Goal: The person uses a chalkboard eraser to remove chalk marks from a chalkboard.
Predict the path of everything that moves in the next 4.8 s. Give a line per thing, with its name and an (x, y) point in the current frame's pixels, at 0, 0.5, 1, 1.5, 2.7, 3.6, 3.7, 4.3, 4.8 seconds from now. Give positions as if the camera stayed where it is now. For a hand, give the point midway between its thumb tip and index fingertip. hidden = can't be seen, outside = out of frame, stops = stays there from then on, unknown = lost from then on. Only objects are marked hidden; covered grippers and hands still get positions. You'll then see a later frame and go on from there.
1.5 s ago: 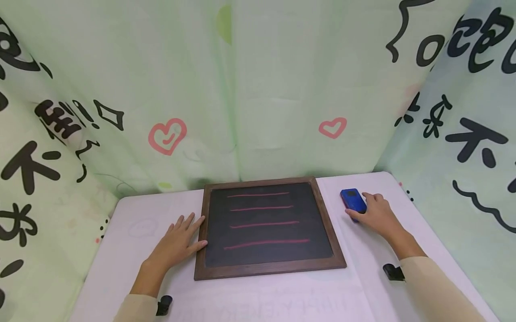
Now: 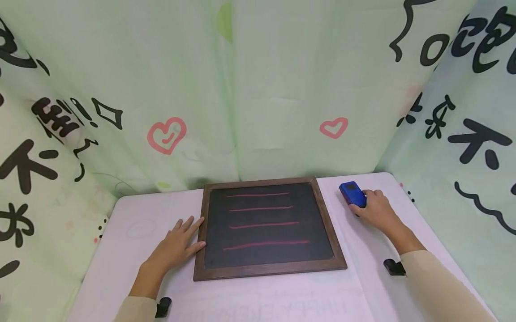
blue chalkboard eraser: (353, 194) (346, 183) (325, 186) (311, 188) (287, 190) (266, 191) (262, 191) (242, 192) (219, 196)
right hand: (362, 198) (356, 185) (335, 186) (321, 186) (297, 187) (276, 189) (273, 189) (253, 192) (231, 195)

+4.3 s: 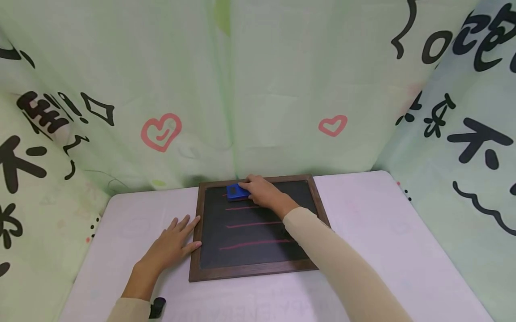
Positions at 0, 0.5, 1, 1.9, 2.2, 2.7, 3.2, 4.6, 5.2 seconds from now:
blue chalkboard eraser: (239, 191) (216, 195) (217, 194) (256, 191) (272, 189) (291, 187) (287, 188) (222, 192) (216, 192)
right hand: (250, 190) (228, 193) (229, 193) (266, 189) (283, 187) (302, 185) (297, 186) (233, 190) (228, 191)

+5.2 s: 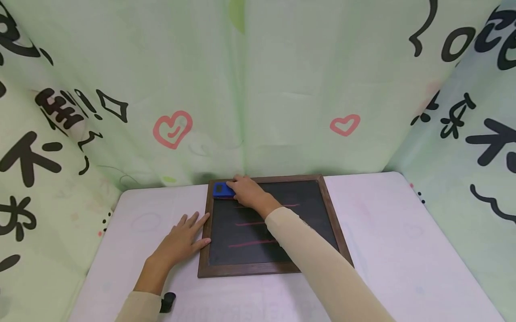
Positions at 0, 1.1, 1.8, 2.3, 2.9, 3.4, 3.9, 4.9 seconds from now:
blue chalkboard eraser: (225, 190) (248, 193) (291, 188) (301, 187) (303, 195) (303, 205) (296, 206) (248, 206)
right hand: (237, 189) (259, 192) (300, 187) (310, 185) (311, 194) (312, 204) (305, 204) (259, 205)

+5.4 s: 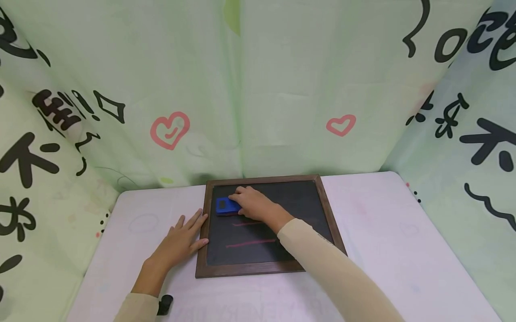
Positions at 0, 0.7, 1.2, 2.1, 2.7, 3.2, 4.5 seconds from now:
blue chalkboard eraser: (229, 206) (225, 206) (254, 205) (302, 205) (296, 204) (271, 204) (223, 204)
right hand: (241, 204) (238, 205) (265, 204) (312, 203) (306, 203) (280, 203) (235, 201)

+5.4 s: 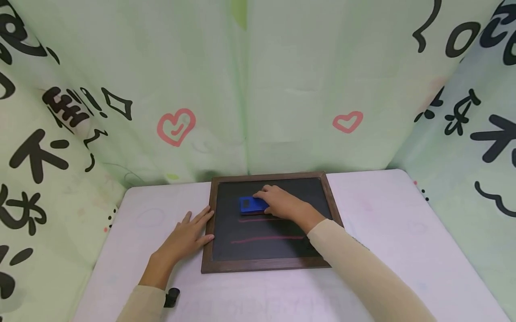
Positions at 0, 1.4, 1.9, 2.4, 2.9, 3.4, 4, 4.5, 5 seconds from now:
blue chalkboard eraser: (254, 205) (307, 200) (310, 211) (310, 216) (303, 217) (282, 217) (249, 215) (227, 214) (234, 216)
right hand: (265, 203) (317, 199) (319, 210) (320, 215) (312, 216) (291, 216) (260, 214) (239, 211) (246, 215)

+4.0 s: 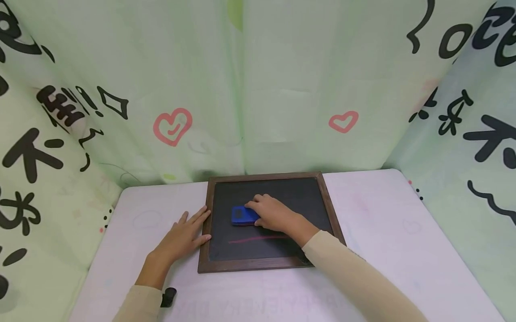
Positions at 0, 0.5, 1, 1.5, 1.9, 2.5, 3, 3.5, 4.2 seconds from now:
blue chalkboard eraser: (246, 215) (224, 213) (231, 216) (253, 217) (282, 216) (308, 214) (304, 214) (284, 212) (242, 209)
right hand: (256, 213) (236, 211) (243, 214) (265, 215) (293, 215) (318, 214) (314, 213) (293, 211) (252, 207)

